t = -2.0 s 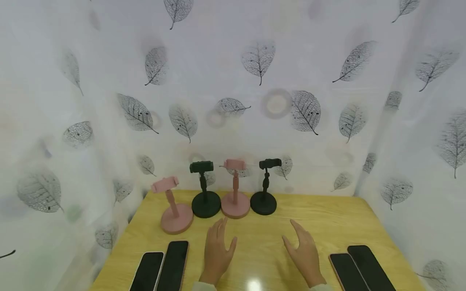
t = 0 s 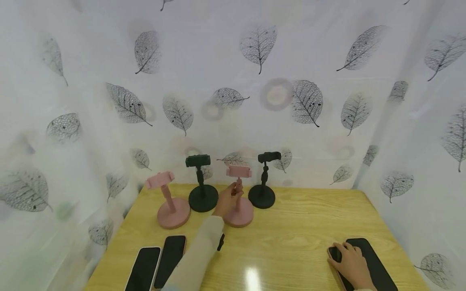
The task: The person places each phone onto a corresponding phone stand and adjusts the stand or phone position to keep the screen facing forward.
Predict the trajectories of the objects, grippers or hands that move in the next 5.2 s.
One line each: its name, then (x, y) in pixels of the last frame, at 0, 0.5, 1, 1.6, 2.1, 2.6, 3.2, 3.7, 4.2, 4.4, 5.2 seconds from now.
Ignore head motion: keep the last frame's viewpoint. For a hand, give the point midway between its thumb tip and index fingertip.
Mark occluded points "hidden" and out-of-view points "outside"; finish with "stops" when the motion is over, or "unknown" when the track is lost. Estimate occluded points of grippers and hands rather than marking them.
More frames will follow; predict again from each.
pink phone stand: (239, 198) (247, 212) (253, 220) (253, 221) (256, 223) (253, 226) (254, 224) (252, 224) (254, 224) (255, 224) (251, 218)
phone in pink case: (341, 266) (339, 267) (333, 267) (323, 260) (324, 260) (324, 260) (324, 259) (324, 259) (324, 259) (324, 257) (325, 243)
left hand: (242, 188) (250, 202) (256, 210) (253, 198) (264, 203) (262, 204) (259, 195) (252, 193) (260, 196) (261, 196) (259, 188)
right hand: (330, 254) (327, 253) (320, 250) (311, 243) (312, 244) (312, 244) (312, 244) (312, 244) (316, 245) (322, 255) (324, 239)

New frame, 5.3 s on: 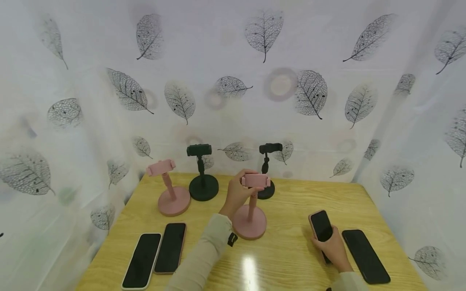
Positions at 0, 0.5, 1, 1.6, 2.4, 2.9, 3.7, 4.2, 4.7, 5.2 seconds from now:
pink phone stand: (252, 209) (252, 210) (253, 209) (255, 213) (259, 214) stops
phone in pink case: (323, 233) (323, 226) (321, 224) (315, 226) (315, 209) (285, 194) (266, 188) (266, 188) (269, 188) (270, 188)
left hand: (260, 179) (257, 183) (255, 182) (261, 202) (266, 203) (256, 185) stops
right hand: (321, 231) (319, 222) (317, 222) (311, 227) (312, 206) (282, 193) (261, 187) (262, 187) (265, 188) (267, 188)

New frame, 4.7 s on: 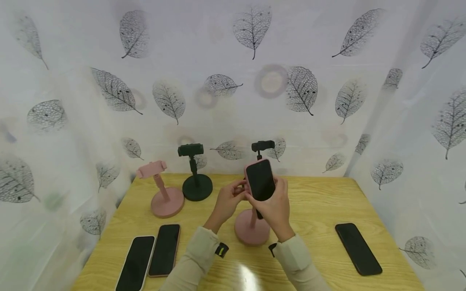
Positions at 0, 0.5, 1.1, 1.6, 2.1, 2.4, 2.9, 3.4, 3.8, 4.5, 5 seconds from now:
pink phone stand: (253, 216) (254, 215) (254, 216) (255, 217) (255, 218) (255, 219) (250, 220) (242, 214) (238, 209) (236, 205) (229, 193)
phone in pink case: (261, 186) (263, 186) (262, 187) (265, 187) (264, 187) (264, 188) (260, 187) (247, 181) (241, 178) (240, 176) (229, 165)
left hand: (249, 186) (249, 186) (249, 189) (249, 190) (251, 189) (251, 188) (247, 184) (235, 177) (229, 175) (228, 181) (228, 180)
right hand: (258, 186) (260, 186) (260, 188) (262, 190) (262, 187) (263, 187) (259, 185) (247, 179) (241, 177) (326, 226) (347, 237)

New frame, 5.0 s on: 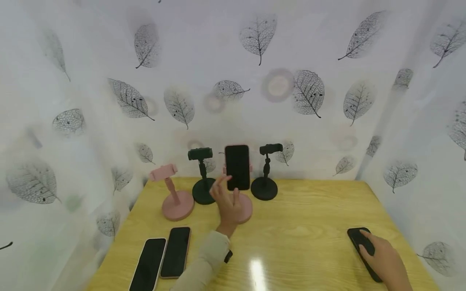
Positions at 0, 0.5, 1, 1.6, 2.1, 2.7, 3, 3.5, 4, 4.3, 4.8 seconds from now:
black phone stand: (266, 173) (266, 172) (266, 174) (279, 194) (281, 207) (281, 207) (280, 208) (277, 214) stops
phone in black case: (368, 254) (369, 253) (368, 252) (367, 252) (353, 245) (355, 230) (365, 233) (375, 237) (366, 238) (364, 236) (351, 226)
left hand: (236, 182) (266, 178) (269, 168) (282, 187) (285, 200) (285, 201) (285, 203) (281, 210) stops
right hand: (359, 241) (364, 247) (363, 250) (362, 247) (352, 246) (357, 231) (366, 231) (376, 233) (363, 233) (360, 230) (350, 220)

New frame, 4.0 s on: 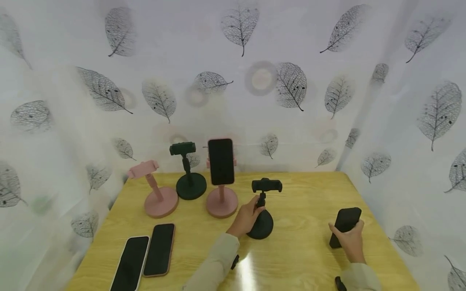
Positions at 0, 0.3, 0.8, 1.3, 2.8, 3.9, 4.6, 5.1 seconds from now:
phone in black case: (345, 226) (343, 224) (331, 216) (323, 215) (275, 185) (274, 185) (277, 184) (281, 184)
left hand: (265, 204) (265, 203) (266, 203) (270, 199) (264, 200) (264, 177) (266, 181) (266, 181)
right hand: (342, 222) (340, 219) (331, 211) (320, 214) (272, 186) (270, 186) (274, 185) (277, 185)

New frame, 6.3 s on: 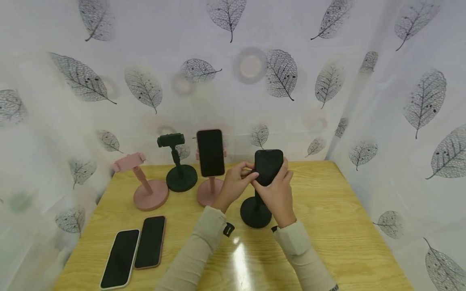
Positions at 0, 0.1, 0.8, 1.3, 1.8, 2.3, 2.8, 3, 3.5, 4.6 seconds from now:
pink phone stand: (146, 183) (146, 183) (146, 183) (146, 183) (146, 183) (146, 183) (142, 184) (144, 186) (159, 198) (222, 225)
black phone stand: (257, 200) (258, 200) (257, 202) (258, 206) (258, 205) (271, 189) (275, 175) (275, 171) (274, 168) (273, 173)
phone in black case: (268, 173) (268, 173) (268, 177) (268, 180) (269, 180) (285, 162) (290, 148) (289, 143) (288, 140) (286, 145)
left hand: (257, 171) (257, 171) (257, 172) (238, 185) (166, 194) (131, 182) (140, 176) (142, 179) (163, 190) (227, 215)
right hand: (268, 168) (268, 168) (269, 171) (276, 189) (262, 199) (277, 182) (281, 170) (280, 166) (279, 163) (276, 165)

